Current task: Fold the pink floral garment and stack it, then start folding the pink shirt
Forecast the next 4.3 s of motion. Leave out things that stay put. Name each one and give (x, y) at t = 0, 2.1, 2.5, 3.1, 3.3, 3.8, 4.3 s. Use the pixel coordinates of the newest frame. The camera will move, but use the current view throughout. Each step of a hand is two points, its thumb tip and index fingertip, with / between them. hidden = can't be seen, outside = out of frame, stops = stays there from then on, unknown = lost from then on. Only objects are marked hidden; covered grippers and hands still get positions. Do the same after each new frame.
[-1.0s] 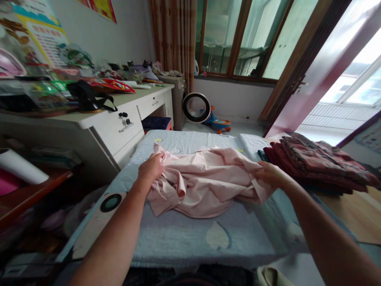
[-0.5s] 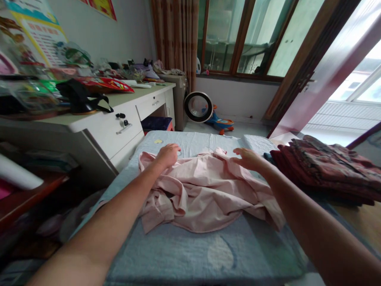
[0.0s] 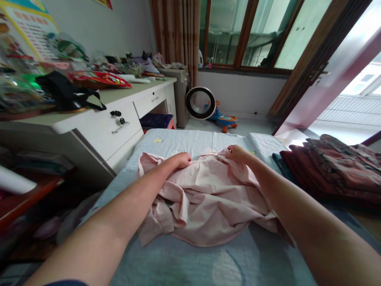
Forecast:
pink shirt: (208, 195) (208, 185) (207, 182) (205, 183) (205, 184) (207, 182) (206, 180)
left hand: (191, 167)/(190, 166) (195, 141)/(197, 134) (195, 136)/(199, 136) (198, 144)/(197, 138) (198, 146)/(196, 139) (175, 150)/(176, 141) (157, 159)/(162, 150)

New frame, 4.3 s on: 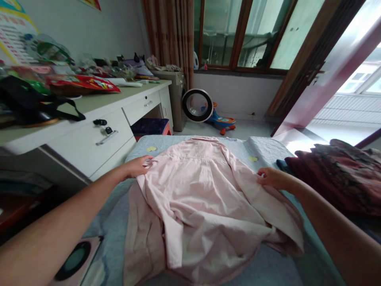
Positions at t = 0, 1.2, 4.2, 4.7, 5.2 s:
pink shirt: (205, 195) (207, 197) (204, 186) (202, 189) (202, 185)
left hand: (149, 172)/(156, 160) (158, 224)/(168, 222) (187, 148)/(189, 140) (183, 155)/(180, 152) (162, 168)/(166, 161)
right hand: (260, 180)/(258, 179) (271, 223)/(260, 212) (222, 152)/(222, 143) unknown

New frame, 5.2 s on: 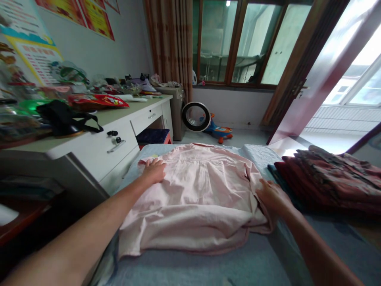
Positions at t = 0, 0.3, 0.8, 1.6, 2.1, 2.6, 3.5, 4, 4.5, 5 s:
pink shirt: (201, 189) (203, 189) (198, 188) (198, 196) (197, 197) (202, 202) (201, 208) (207, 211) (209, 207) (206, 209)
left hand: (164, 174)/(168, 167) (183, 209)/(188, 196) (206, 266)/(213, 233) (201, 218)/(204, 219) (198, 241)/(201, 231) (204, 277)/(209, 271) (148, 266)/(165, 246) (149, 254)/(157, 247) (163, 205)/(171, 197) outside/(183, 276)
right hand: (257, 189)/(256, 183) (257, 202)/(258, 196) (275, 194)/(269, 180) (264, 218)/(262, 209) (260, 246)/(254, 238) (286, 253)/(281, 236) (222, 262)/(217, 237) (223, 260)/(218, 236) (225, 247)/(219, 228) outside/(210, 278)

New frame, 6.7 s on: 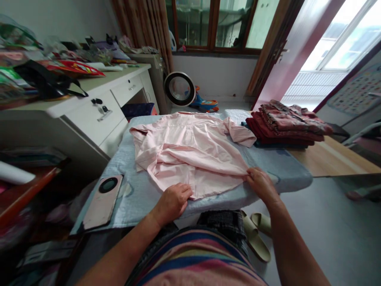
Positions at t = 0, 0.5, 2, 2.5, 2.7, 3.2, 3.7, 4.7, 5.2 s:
left hand: (186, 200)/(191, 198) (191, 198)/(193, 200) (129, 180)/(133, 167) (126, 182)/(135, 171) (132, 187)/(142, 179) (133, 203)/(141, 202) (186, 197)/(189, 180) (178, 167)/(180, 160) (183, 187)/(180, 169)
right hand: (248, 176)/(245, 174) (259, 174)/(255, 175) (220, 174)/(219, 174) (220, 188)/(215, 181) (219, 191)/(215, 189) (217, 196)/(221, 201) (222, 176)/(219, 173) (215, 152)/(214, 147) (214, 159)/(216, 151)

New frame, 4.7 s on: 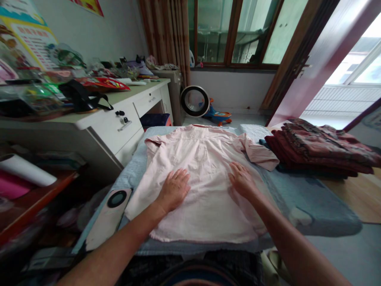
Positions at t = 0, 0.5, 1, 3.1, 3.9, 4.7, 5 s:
left hand: (189, 187)/(191, 178) (193, 210)/(191, 188) (180, 189)/(183, 181) (147, 142)/(145, 135) (159, 152)/(157, 152) (176, 157)/(174, 150) (192, 172)/(192, 162)
right hand: (230, 173)/(229, 166) (229, 181)/(231, 171) (237, 160)/(233, 161) (198, 162)/(198, 156) (198, 162)/(198, 156) (200, 161)/(203, 154) (201, 161)/(204, 154)

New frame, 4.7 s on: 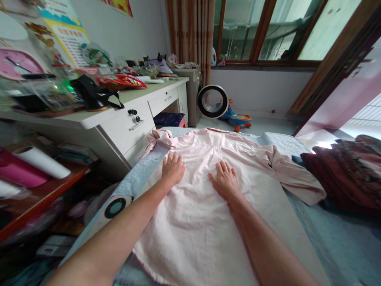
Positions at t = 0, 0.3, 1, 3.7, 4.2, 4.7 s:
left hand: (185, 165)/(183, 156) (201, 186)/(202, 174) (202, 221)/(203, 201) (197, 153)/(197, 147) (198, 146)/(194, 143) (201, 147)/(199, 141)
right hand: (211, 173)/(216, 164) (212, 173)/(217, 165) (211, 201)/(213, 185) (234, 154)/(233, 154) (240, 149)/(243, 148) (240, 144)/(243, 142)

